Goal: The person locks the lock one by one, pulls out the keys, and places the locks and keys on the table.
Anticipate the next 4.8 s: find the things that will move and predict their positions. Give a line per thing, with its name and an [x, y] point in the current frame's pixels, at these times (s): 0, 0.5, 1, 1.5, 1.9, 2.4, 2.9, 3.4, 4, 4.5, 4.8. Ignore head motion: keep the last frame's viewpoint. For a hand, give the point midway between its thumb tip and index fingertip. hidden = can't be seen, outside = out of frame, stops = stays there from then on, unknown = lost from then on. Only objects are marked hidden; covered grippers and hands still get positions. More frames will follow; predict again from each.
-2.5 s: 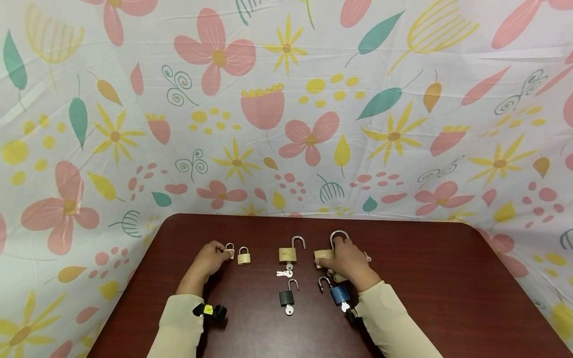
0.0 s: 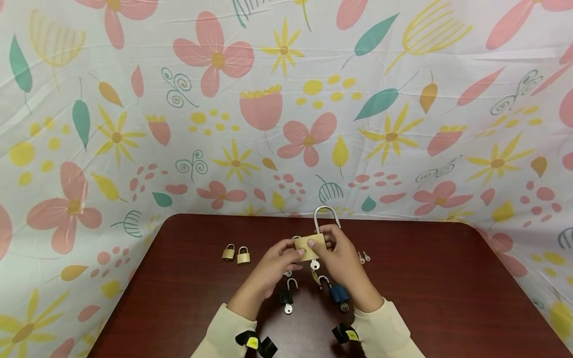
large brass padlock: [310, 246] [305, 248] [301, 247] [302, 248] [305, 254] [309, 257] [311, 260] [312, 260] [315, 262] stops
key with yellow tag: [315, 271] [308, 272] [303, 273] [303, 277] [305, 280] [308, 285] [308, 285] [307, 285] [303, 289] stops
left hand: [312, 247] [314, 247] [310, 245] [312, 247] [316, 251] [320, 256] [322, 258] [324, 255] [329, 247] stops
right hand: [321, 236] [316, 239] [327, 229] [326, 224] [321, 227] [320, 227] [323, 226] [323, 224] [333, 223] [336, 226] [336, 227]

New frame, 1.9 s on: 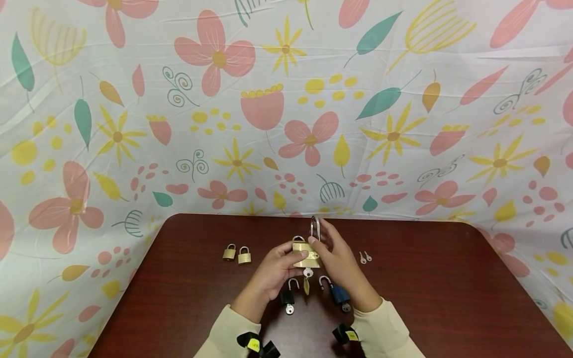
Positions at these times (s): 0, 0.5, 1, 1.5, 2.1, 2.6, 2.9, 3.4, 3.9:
large brass padlock: [306, 254] [310, 257] [313, 260] [314, 260] [317, 262] [316, 265] [315, 266] [312, 266] [309, 265]
key with yellow tag: [307, 280] [310, 285] [310, 285] [309, 285] [304, 290] [304, 292] [303, 293] [299, 293] [296, 291]
left hand: [317, 251] [322, 256] [324, 258] [326, 255] [330, 247] [332, 250] [332, 249] [329, 255] [326, 251]
right hand: [322, 227] [322, 227] [324, 226] [325, 224] [335, 223] [338, 226] [337, 227] [333, 231] [329, 234]

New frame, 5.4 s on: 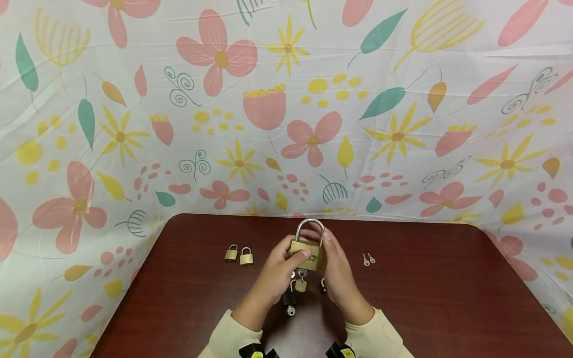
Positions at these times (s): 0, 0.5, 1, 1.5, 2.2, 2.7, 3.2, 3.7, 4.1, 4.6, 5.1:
large brass padlock: [305, 253] [294, 242] [288, 237] [290, 238] [291, 238] [289, 238] [288, 236] [281, 232] [274, 230] [256, 224] [226, 226]
key with yellow tag: [301, 282] [299, 271] [299, 271] [296, 259] [299, 257] [298, 255] [297, 252] [295, 254] [300, 253] [319, 250] [356, 244]
left hand: [320, 247] [306, 238] [298, 233] [299, 234] [300, 234] [298, 234] [296, 233] [289, 229] [283, 227] [264, 220] [236, 221]
right hand: [326, 227] [317, 232] [312, 243] [300, 258] [304, 258] [301, 257] [300, 255] [302, 258] [304, 246] [326, 235] [362, 232]

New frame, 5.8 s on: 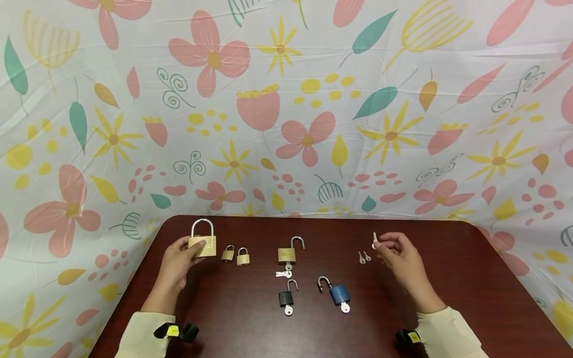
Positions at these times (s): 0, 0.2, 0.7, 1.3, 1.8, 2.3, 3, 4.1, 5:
large brass padlock: [202, 244] [200, 247] [206, 253] [209, 252] stops
key with yellow tag: [376, 245] [381, 247] [382, 254] [386, 268] [384, 268] [378, 258] [387, 268] stops
left hand: [210, 238] [207, 242] [212, 248] [215, 247] stops
right hand: [387, 240] [390, 244] [389, 248] [391, 251] [388, 257] [388, 257] [390, 254] [345, 284] [342, 292]

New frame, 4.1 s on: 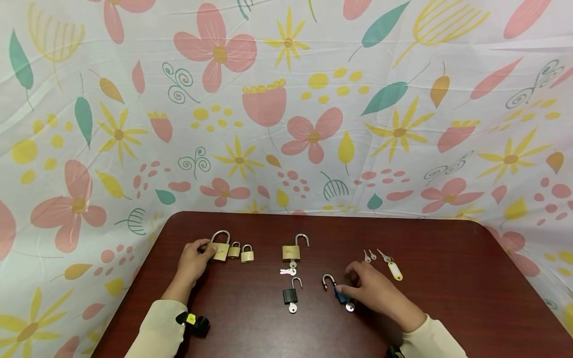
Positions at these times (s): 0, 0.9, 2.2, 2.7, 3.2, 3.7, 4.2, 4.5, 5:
blue padlock: [342, 293] [342, 288] [337, 267] [329, 265] [324, 266] [319, 263] [315, 264] stops
silver round-headed key: [350, 306] [351, 306] [344, 286] [335, 283] [331, 284] hidden hidden hidden hidden
left hand: [222, 244] [221, 244] [273, 236] [310, 253] [313, 261] [313, 255] stops
right hand: [351, 283] [347, 291] [341, 267] [332, 264] [327, 265] [321, 263] [323, 269] stops

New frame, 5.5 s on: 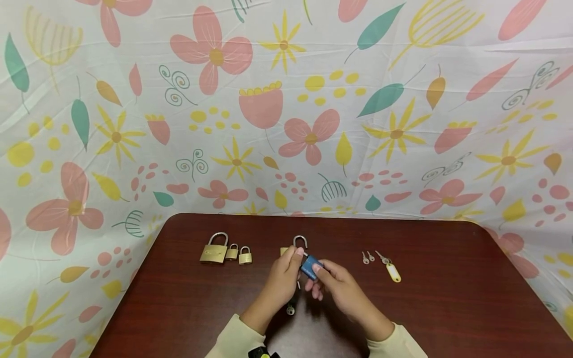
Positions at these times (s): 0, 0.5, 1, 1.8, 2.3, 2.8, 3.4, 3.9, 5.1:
blue padlock: [311, 266] [304, 260] [304, 260] [300, 258] [295, 253] [279, 250] [248, 249] [241, 265] [240, 282]
silver round-headed key: hidden [316, 269] [316, 268] [313, 266] [314, 262] [324, 255] [343, 251] [357, 260] [369, 289]
left hand: [312, 258] [304, 253] [305, 251] [301, 248] [296, 243] [282, 239] [261, 245] [253, 259] [251, 280]
right hand: [320, 270] [324, 267] [324, 267] [322, 266] [323, 261] [334, 258] [354, 255] [367, 262] [379, 287]

